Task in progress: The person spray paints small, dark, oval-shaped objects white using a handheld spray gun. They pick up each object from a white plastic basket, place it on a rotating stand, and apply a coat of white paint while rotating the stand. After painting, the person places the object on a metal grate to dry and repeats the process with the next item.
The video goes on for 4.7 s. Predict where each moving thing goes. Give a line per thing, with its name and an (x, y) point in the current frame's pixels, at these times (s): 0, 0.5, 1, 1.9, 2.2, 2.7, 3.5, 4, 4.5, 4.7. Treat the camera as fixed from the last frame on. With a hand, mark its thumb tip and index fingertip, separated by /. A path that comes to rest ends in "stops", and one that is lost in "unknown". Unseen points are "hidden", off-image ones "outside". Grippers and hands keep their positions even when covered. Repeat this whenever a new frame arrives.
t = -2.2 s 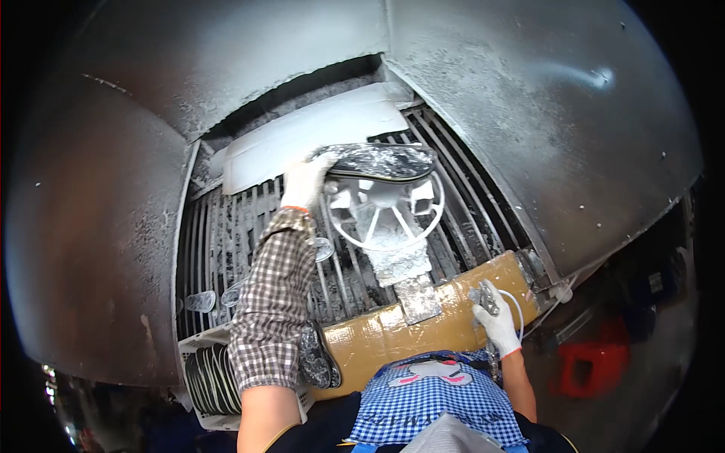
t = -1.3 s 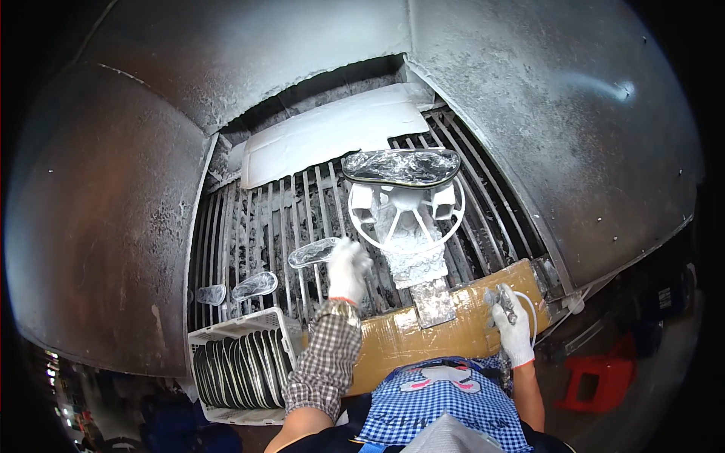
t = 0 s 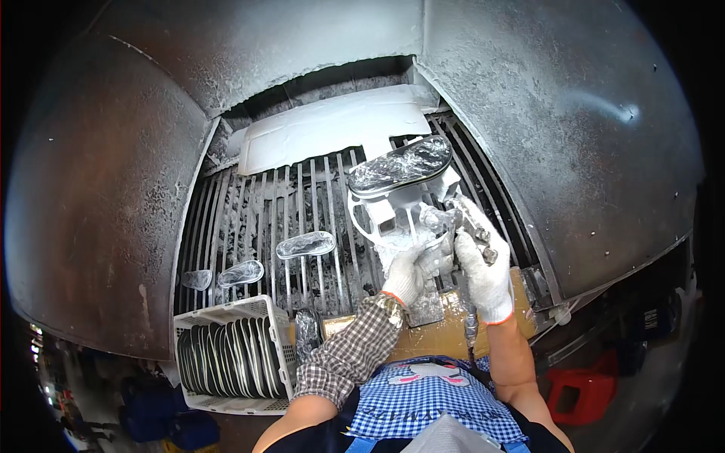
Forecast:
metal spray gun: (464, 224) (483, 219) (504, 218) (511, 229) (520, 224) (531, 237) (520, 241) (491, 232) (499, 220) (485, 226)
left hand: (420, 242)/(433, 238) (417, 243)/(425, 237) (408, 246)/(418, 237) (377, 247)/(387, 237) (361, 244)/(371, 237) (340, 234)/(347, 229) (371, 246)/(382, 237) (344, 237)/(357, 229) (334, 232)/(344, 228) (331, 229)/(341, 225)
right hand: (457, 237)/(459, 203) (479, 230)/(479, 203) (499, 223)/(499, 197) (505, 236)/(506, 210) (518, 229)/(519, 203) (528, 243)/(527, 217) (519, 251)/(516, 221) (488, 240)/(485, 210) (489, 228)/(494, 199) (479, 234)/(480, 205)

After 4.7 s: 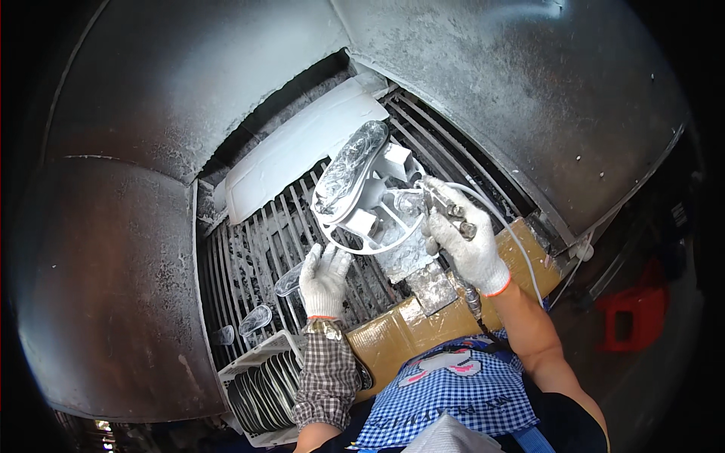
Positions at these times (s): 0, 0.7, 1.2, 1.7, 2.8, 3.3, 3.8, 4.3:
metal spray gun: (437, 205) (467, 180) (422, 215) (466, 191) (480, 225) (468, 235) (444, 218) (464, 193)
left hand: (311, 254)/(321, 246) (305, 247)/(313, 242) (361, 255)/(372, 241) (350, 255)/(361, 243) (364, 254)/(377, 239) (333, 260)/(348, 244) (309, 254)/(320, 244) (308, 249)/(316, 243)
right hand: (430, 218)/(427, 184) (456, 191)/(457, 156) (415, 227)/(412, 191) (458, 202)/(456, 169) (482, 236)/(479, 198) (467, 254)/(459, 210) (440, 232)/(434, 196) (460, 200)/(459, 169)

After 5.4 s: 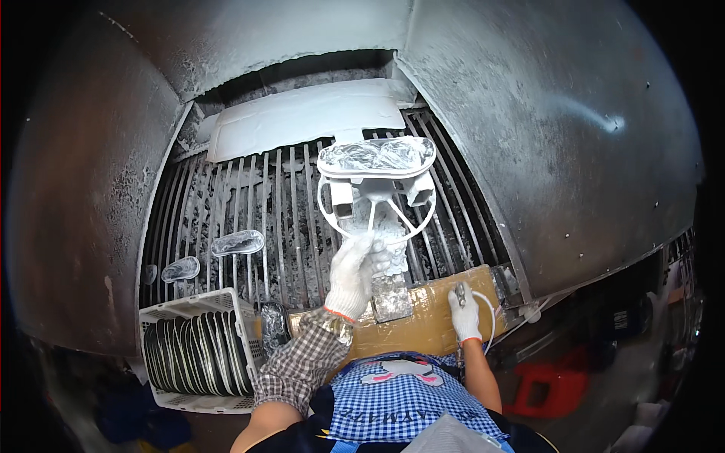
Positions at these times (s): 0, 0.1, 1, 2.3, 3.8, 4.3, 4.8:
dark oval shoe sole wrapped in film: (376, 156) (376, 156) (363, 162) (290, 251) stops
dark oval shoe sole wrapped in film: (273, 326) (273, 326) (273, 326) (273, 326) (361, 296) (387, 302) (391, 302)
metal spray gun: (461, 294) (462, 302) (468, 305) (467, 309) (456, 310) stops
left hand: (362, 241)/(371, 234) (369, 218)/(377, 212) (370, 167)/(368, 168) (320, 270)/(319, 266) (337, 304)/(335, 299) (361, 315)/(367, 298) (363, 315)/(372, 299)
right hand: (451, 294)/(463, 282) (450, 301)/(464, 291) (459, 316)/(463, 300) (459, 318)/(464, 300) (448, 317)/(461, 301) (447, 314)/(461, 297) (447, 314)/(460, 295)

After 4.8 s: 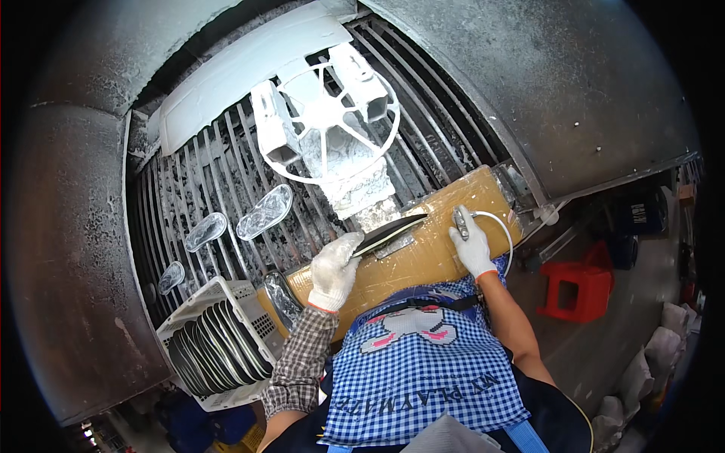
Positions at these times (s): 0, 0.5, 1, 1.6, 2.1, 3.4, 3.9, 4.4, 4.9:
dark oval shoe sole wrapped in film: (383, 236) (389, 213) (389, 210) (389, 208) (379, 196) (307, 80) stops
metal spray gun: (461, 222) (430, 244) (410, 254) (425, 233) (463, 219) (463, 225) (467, 222) (397, 174) (374, 150)
left hand: (356, 258)/(360, 239) (357, 246)/(368, 224) (357, 246)/(369, 225) (357, 245)/(366, 224) (335, 222)/(309, 187) (259, 96)/(249, 94) (248, 165)/(240, 160) (322, 184)/(329, 170) (337, 176)/(347, 162)
right hand: (453, 231)/(462, 206) (429, 259)/(427, 208) (411, 268)/(398, 223) (424, 250)/(420, 207) (451, 224)/(458, 203) (452, 230)/(458, 209) (454, 228)/(461, 204) (388, 205)/(380, 142) (364, 172)/(357, 118)

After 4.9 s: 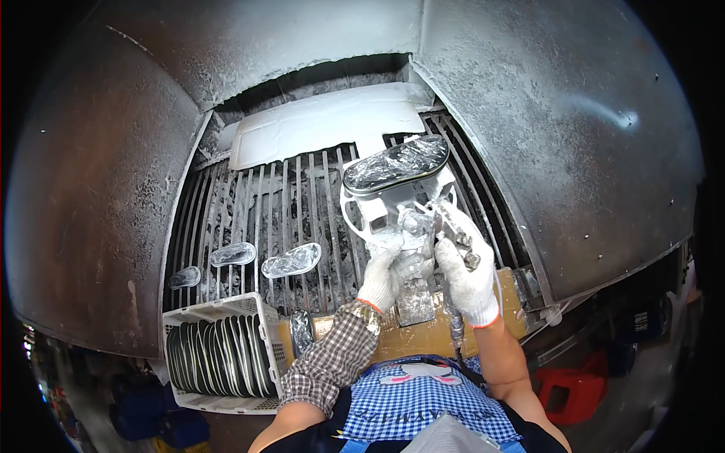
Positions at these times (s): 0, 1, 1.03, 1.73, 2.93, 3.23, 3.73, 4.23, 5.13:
metal spray gun: (446, 231) (486, 217) (487, 217) (496, 226) (516, 244) (516, 245) (493, 251) (483, 227) (499, 211)
left hand: (395, 245)/(404, 237) (374, 246)/(386, 239) (372, 246)/(384, 240) (355, 244)/(367, 240) (377, 247)/(386, 238) (366, 243)/(377, 235) (336, 235)/(347, 227) (320, 222)/(329, 218) (307, 199)/(316, 197)
right hand: (437, 244)/(440, 206) (483, 223)/(484, 197) (484, 223)/(485, 197) (492, 233)/(494, 207) (513, 252)/(514, 226) (515, 254)/(515, 225) (493, 259)/(487, 227) (478, 231)/(477, 202) (493, 217)/(500, 193)

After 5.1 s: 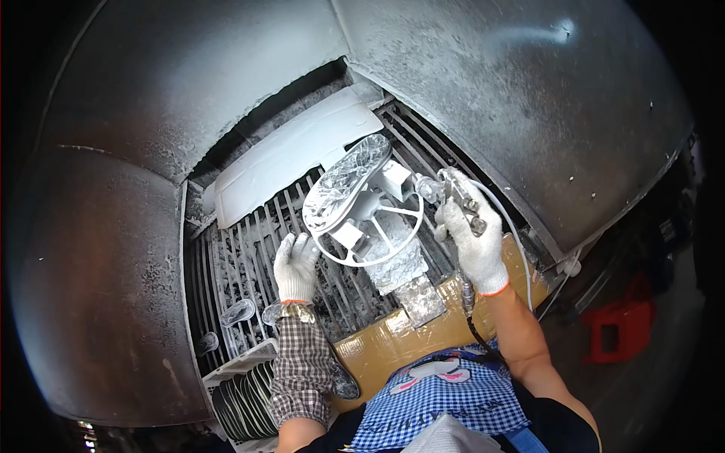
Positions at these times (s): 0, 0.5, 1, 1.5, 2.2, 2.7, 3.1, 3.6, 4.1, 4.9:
metal spray gun: (452, 196) (447, 200) (423, 223) (465, 202) (480, 230) (480, 241) (467, 237) (443, 222) (458, 213) (447, 253)
left hand: (283, 241)/(292, 235) (310, 248)/(317, 246) (349, 266)/(359, 254) (337, 267)/(349, 258) (340, 265)/(350, 258) (337, 268)/(352, 253) (312, 266)/(325, 257) (289, 252)/(302, 246) (323, 266)/(338, 260) (351, 274)/(359, 268)
right hand: (445, 206)/(449, 175) (439, 210)/(441, 179) (417, 239)/(417, 206) (462, 212)/(464, 180) (484, 238)/(482, 204) (484, 252)/(479, 214) (468, 256)/(461, 216) (439, 236)/(436, 201) (454, 225)/(452, 188) (443, 268)/(442, 229)

